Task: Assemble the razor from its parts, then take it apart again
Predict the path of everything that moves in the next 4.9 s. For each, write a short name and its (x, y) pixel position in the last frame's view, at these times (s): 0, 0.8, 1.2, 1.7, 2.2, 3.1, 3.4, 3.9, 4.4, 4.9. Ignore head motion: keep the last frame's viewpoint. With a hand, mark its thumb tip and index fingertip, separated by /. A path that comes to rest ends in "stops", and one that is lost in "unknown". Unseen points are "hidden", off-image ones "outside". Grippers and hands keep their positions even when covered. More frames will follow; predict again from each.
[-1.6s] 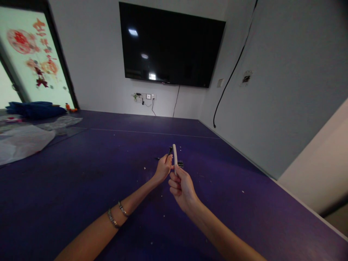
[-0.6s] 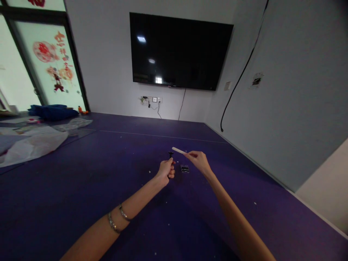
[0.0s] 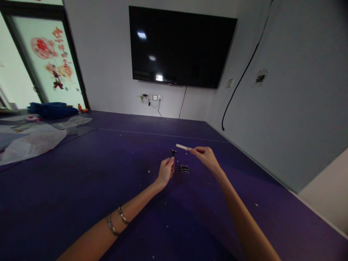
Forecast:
black and silver razor handle: (172, 156) (174, 159) (174, 162) (172, 159) (173, 161) (176, 159) (171, 161) (169, 164) (169, 163) (165, 156)
white toothbrush: (185, 148) (183, 153) (182, 158) (183, 154) (181, 156) (189, 149) (185, 156) (184, 160) (185, 160) (190, 146)
left hand: (175, 156)/(172, 165) (176, 159)/(174, 168) (176, 159)/(174, 168) (175, 159)/(173, 168) (175, 161)/(174, 169) (180, 160)/(176, 169) (175, 163)/(173, 170) (174, 164)/(173, 171) (173, 163)/(172, 170) (170, 157)/(167, 166)
right hand: (190, 149)/(190, 156) (186, 154)/(189, 159) (186, 157)/(189, 162) (186, 155)/(189, 159) (186, 155)/(188, 161) (193, 150)/(195, 155) (194, 156)/(188, 149) (193, 161)/(185, 157) (194, 160)/(186, 157) (197, 151)/(190, 145)

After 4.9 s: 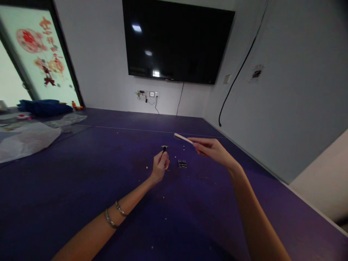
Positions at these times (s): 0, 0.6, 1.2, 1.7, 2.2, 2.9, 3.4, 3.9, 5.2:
black and silver razor handle: (163, 152) (161, 146) (162, 145) (163, 148) (164, 149) (165, 150) (169, 151) (174, 154) (175, 155)
white toothbrush: (186, 140) (184, 164) (176, 177) stops
dark razor blade cartridge: hidden hidden hidden hidden (182, 163) (182, 155) (179, 148) (177, 147) (175, 147)
left hand: (167, 152)/(165, 161) (165, 146)/(163, 156) (166, 146)/(164, 156) (167, 149)/(164, 158) (168, 150)/(165, 159) (168, 151)/(166, 159) (171, 155)/(172, 155) (176, 160)/(175, 160) (177, 161)/(176, 160)
right hand: (194, 146)/(187, 140) (183, 157)/(184, 163) (177, 169)/(179, 170) (184, 160)/(185, 162) (184, 162)/(183, 163) (186, 157)/(183, 157) (184, 150)/(180, 148) (181, 149)/(179, 147) (180, 149)/(179, 146)

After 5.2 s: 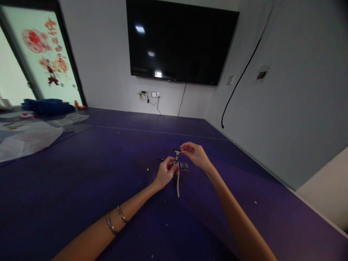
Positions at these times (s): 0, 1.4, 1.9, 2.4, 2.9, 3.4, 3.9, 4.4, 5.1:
black and silver razor handle: (176, 157) (167, 152) (172, 171) (169, 176) (172, 175) stops
dark razor blade cartridge: (162, 159) (162, 159) (162, 159) (162, 159) (162, 160) (161, 159) (178, 156) (181, 160) (185, 163)
dark razor blade cartridge: (177, 149) (175, 135) (175, 162) (174, 164) (173, 164) (173, 164) hidden hidden hidden
left hand: (179, 164)/(178, 163) (171, 147)/(175, 147) (152, 145)/(154, 145) (154, 149)/(157, 147) (159, 160)/(162, 158) (160, 159)/(161, 160) (175, 159)/(179, 158) (178, 162)/(181, 159) (184, 170)/(184, 163)
right hand: (182, 152)/(181, 149) (172, 155)/(173, 160) (174, 171)/(177, 174) (173, 171)/(177, 173) (192, 158)/(193, 163) (192, 159)/(192, 163) (184, 155)/(182, 155) (184, 160)/(183, 160) (189, 163)/(186, 163)

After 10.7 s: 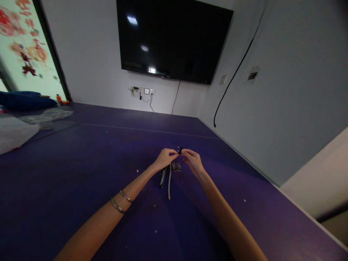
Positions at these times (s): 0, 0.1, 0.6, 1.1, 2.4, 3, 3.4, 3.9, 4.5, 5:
black and silver razor handle: (163, 177) (163, 177) (163, 177) (163, 177) (163, 177) (163, 177) (163, 177) (162, 180) (163, 176) (188, 193)
dark razor blade cartridge: (180, 151) (180, 151) (178, 160) (178, 162) (178, 165) (177, 164) (177, 164) (177, 164) hidden hidden
dark razor blade cartridge: hidden hidden hidden hidden hidden hidden (165, 165) (164, 164) (167, 152) (181, 154)
left hand: (178, 155)/(180, 156) (178, 156)/(180, 156) (174, 160)/(175, 162) (174, 164)/(175, 160) (176, 171)/(177, 166) (172, 155)/(170, 155) (163, 176)/(159, 175) (165, 180)/(162, 181) (166, 172)/(163, 175) (176, 181)/(170, 180)
right hand: (182, 152)/(181, 152) (182, 152)/(181, 152) (180, 158)/(179, 157) (182, 161)/(180, 161) (182, 163)/(179, 163) (188, 163)/(186, 160) (187, 163)/(185, 160) (188, 163)/(185, 160) (175, 160)/(174, 158) (182, 166)/(181, 163)

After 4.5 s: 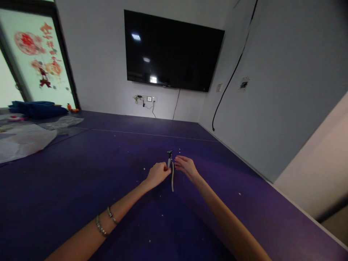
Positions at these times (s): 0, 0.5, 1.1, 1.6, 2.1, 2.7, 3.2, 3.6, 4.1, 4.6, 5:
black and silver razor handle: (169, 162) (185, 168) (221, 176) stops
white toothbrush: (172, 177) (172, 177) (174, 176) (174, 174) (190, 167) (230, 173) (225, 173) (231, 176) stops
dark razor blade cartridge: (170, 152) (182, 153) (210, 165) stops
small blade cartridge tray: (179, 166) (179, 166) (179, 166) (179, 166) (179, 166) (179, 166) (179, 166) (180, 166) (192, 173) (228, 167) (227, 173)
left hand: (169, 169)/(167, 173) (179, 176)/(173, 177) (174, 178)/(170, 179) (172, 176)/(169, 178) (184, 175)/(181, 174) (178, 169)/(176, 162) (178, 169)/(178, 161) (179, 169)/(181, 160) (190, 177)/(192, 162) (170, 172)/(170, 164) (170, 172)/(169, 167)
right hand: (177, 159)/(177, 157) (183, 164)/(183, 162) (218, 173)/(216, 175) (213, 169)/(210, 169) (182, 166)/(182, 165) (224, 169)/(222, 169) (222, 173)/(220, 175) (215, 166)/(214, 165) (195, 181)/(190, 169) (231, 173)/(225, 165) (232, 176)/(225, 169)

